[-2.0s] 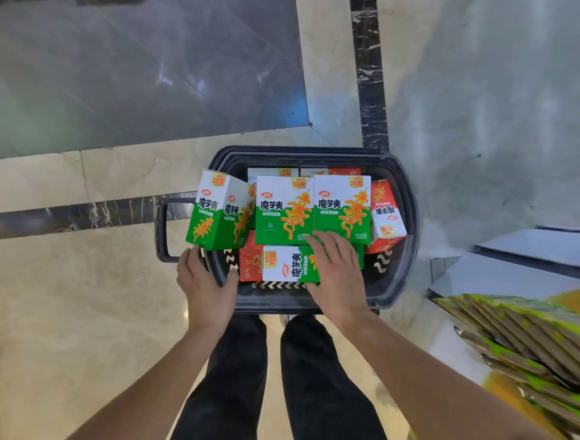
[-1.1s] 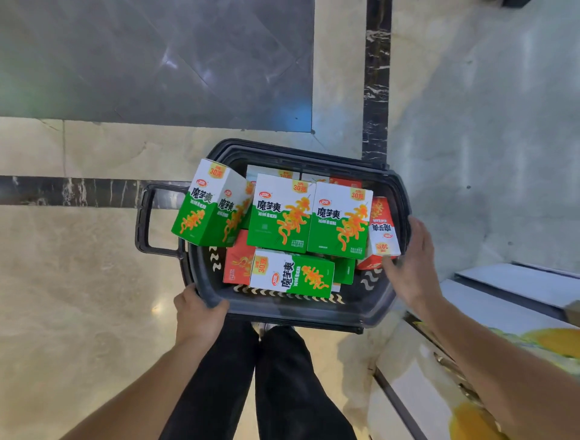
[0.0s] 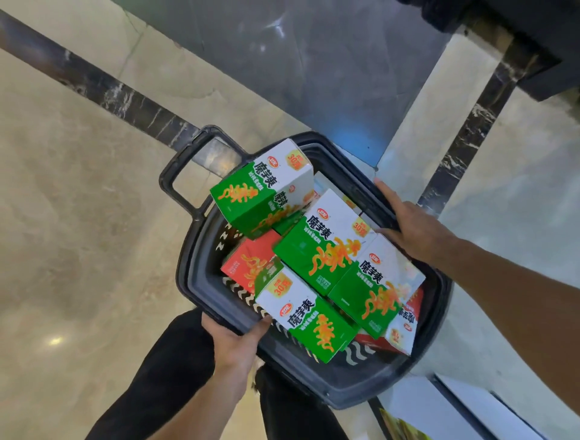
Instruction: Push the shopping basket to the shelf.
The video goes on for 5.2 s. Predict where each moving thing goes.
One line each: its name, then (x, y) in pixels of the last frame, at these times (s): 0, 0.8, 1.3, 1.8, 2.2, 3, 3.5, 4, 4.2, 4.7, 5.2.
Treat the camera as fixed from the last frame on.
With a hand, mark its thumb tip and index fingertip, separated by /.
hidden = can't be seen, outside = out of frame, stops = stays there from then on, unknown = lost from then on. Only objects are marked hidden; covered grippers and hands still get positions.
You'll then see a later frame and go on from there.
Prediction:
black plastic shopping basket: (313, 270) (233, 193) (231, 183) (233, 188) (234, 189) (236, 189) (183, 174) hidden hidden hidden hidden
green and white snack box: (305, 313) (204, 192) (194, 190) (196, 192) (199, 192) (186, 148) (88, 80) hidden hidden hidden hidden
green and white snack box: (324, 240) (268, 156) (263, 155) (264, 156) (266, 156) (262, 130) (214, 92) hidden hidden hidden hidden
green and white snack box: (377, 284) (284, 228) (278, 225) (280, 228) (282, 229) (280, 208) (247, 198) outside hidden hidden hidden
green and white snack box: (265, 188) (246, 71) (244, 68) (244, 67) (245, 66) (239, 47) outside hidden hidden hidden hidden
left hand: (271, 320)/(223, 306) (168, 193)/(105, 138) (156, 161)/(106, 133) (169, 194)/(121, 174) (172, 206)/(121, 182) (156, 192)/(99, 152) (75, 186)/outside unknown
right hand: (373, 229)/(379, 178) (316, 181)/(339, 131) (308, 151)/(336, 111) (310, 170)/(346, 136) (310, 177)/(349, 149) (311, 163)/(335, 132) (290, 128)/(314, 80) unknown

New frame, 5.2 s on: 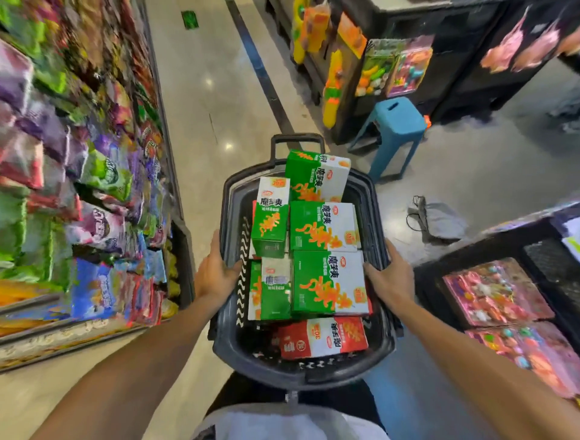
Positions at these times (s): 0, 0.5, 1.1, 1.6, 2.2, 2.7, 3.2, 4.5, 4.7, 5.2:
black plastic shopping basket: (304, 277) (302, 126) (277, 17) outside outside (258, 25) (260, 27) (257, 22) (257, 22) (259, 14)
green and white snack box: (271, 215) (281, 84) outside outside outside (246, 13) (252, 19) (248, 14) (249, 14) (249, 2)
green and white snack box: (324, 226) (317, 98) outside outside outside (262, 18) (266, 20) (264, 17) (264, 17) (262, 2)
green and white snack box: (330, 283) (321, 135) (293, 27) outside outside (268, 32) (273, 33) (269, 30) (269, 30) (267, 16)
green and white snack box: (317, 177) (313, 76) outside outside outside (258, 15) (259, 15) (258, 11) (258, 11) (257, 6)
left hand: (239, 262)/(212, 230) (255, 129)/(234, 102) (242, 28)/(226, 11) outside outside (240, 30)/(229, 25) (243, 36)/(233, 28) (241, 27)/(230, 22) (240, 30)/(230, 25) outside/(240, 2)
right hand: (364, 261)/(375, 241) (346, 127)/(355, 114) (315, 26)/(325, 15) outside outside (279, 29)/(284, 24) (280, 30)/(284, 23) (276, 28)/(281, 27) (275, 26)/(281, 24) (280, 9)/(284, 9)

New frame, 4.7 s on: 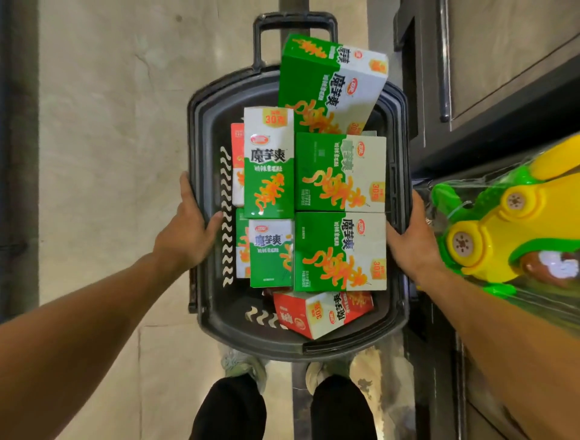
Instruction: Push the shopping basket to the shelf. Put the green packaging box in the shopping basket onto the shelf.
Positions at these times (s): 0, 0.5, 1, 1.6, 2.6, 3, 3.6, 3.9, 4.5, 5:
black plastic shopping basket: (299, 213) (307, 235) stops
green and white snack box: (269, 163) (272, 150) (264, 172) (258, 165) hidden hidden hidden hidden hidden hidden
green and white snack box: (341, 173) (349, 165) (344, 170) (346, 153) hidden hidden hidden hidden hidden hidden
left hand: (223, 212)/(186, 173) (322, 135)/(234, 106) (286, 209)/(251, 181) (285, 204)/(248, 177) unknown
right hand: (374, 215)/(407, 186) (436, 206)/(456, 176) (346, 176)/(373, 184) (340, 183)/(382, 185) unknown

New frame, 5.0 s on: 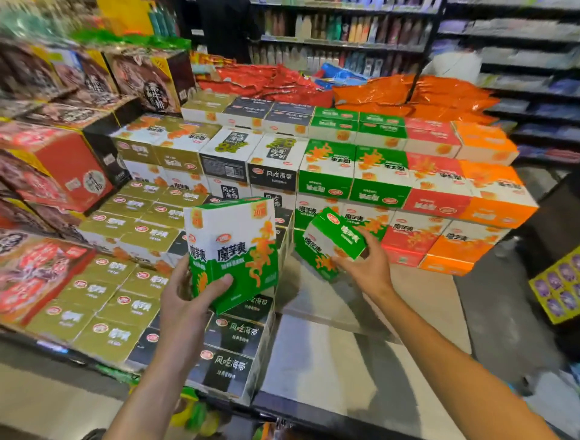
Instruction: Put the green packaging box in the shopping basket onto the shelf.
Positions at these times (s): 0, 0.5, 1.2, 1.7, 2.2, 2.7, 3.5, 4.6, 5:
green and white snack box: (232, 252) (234, 259) (244, 254) (348, 254) (378, 254) (375, 260) (365, 245) hidden hidden
green and white snack box: (330, 243) (323, 250) (309, 235) stops
left hand: (234, 285)/(199, 249) (235, 300)/(196, 255) (242, 285)/(205, 250) (327, 282)/(316, 234) (287, 251)/(279, 229) (282, 253)/(278, 231) (288, 252)/(279, 232) outside outside
right hand: (333, 260)/(352, 232) (321, 258)/(346, 250) (334, 248)/(353, 241) (356, 276)/(367, 242) (376, 273)/(404, 246) (378, 265)/(399, 253) (375, 242)/(379, 236) outside outside

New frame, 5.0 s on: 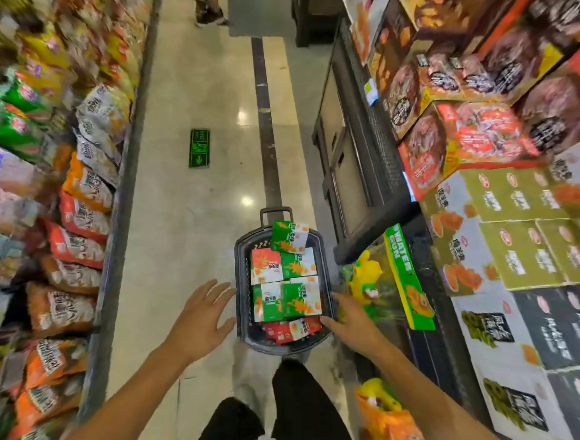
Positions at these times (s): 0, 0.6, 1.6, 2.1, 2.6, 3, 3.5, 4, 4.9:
green and white snack box: (301, 298) (305, 297) (260, 269) (247, 261) (246, 222) (269, 215) (459, 404) hidden outside
green and white snack box: (289, 237) (289, 237) (289, 237) (290, 238) (299, 237) (344, 272) outside hidden outside
left hand: (237, 318)/(233, 298) (301, 294)/(298, 275) (261, 275)/(250, 267) (248, 266)/(237, 260) (246, 230)/(233, 222) (259, 231)/(252, 202) outside/(422, 354) unknown
right hand: (320, 320)/(331, 298) (311, 315)/(321, 310) (295, 267)/(308, 251) (291, 248)/(304, 235) (300, 238)/(320, 231) (344, 281)/(383, 268) outside unknown

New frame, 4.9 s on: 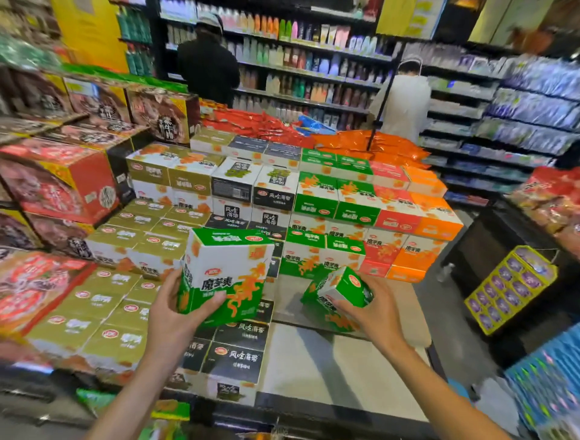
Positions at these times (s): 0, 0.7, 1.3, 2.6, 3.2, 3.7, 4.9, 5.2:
green and white snack box: (227, 275) (240, 263) (262, 256) (361, 274) (354, 280) (347, 271) hidden hidden
green and white snack box: (337, 297) (314, 275) (298, 267) (297, 273) (297, 273) (297, 273) (297, 273) hidden
left hand: (230, 298)/(199, 265) (245, 282)/(214, 256) (263, 274)/(243, 253) (299, 265)/(291, 246) (294, 272)/(290, 248) (290, 281)/(291, 247) outside outside
right hand: (332, 301)/(351, 275) (319, 273)/(333, 255) (310, 260)/(304, 270) (372, 292)/(381, 265) (366, 281)/(368, 285) (356, 262)/(344, 270) outside outside

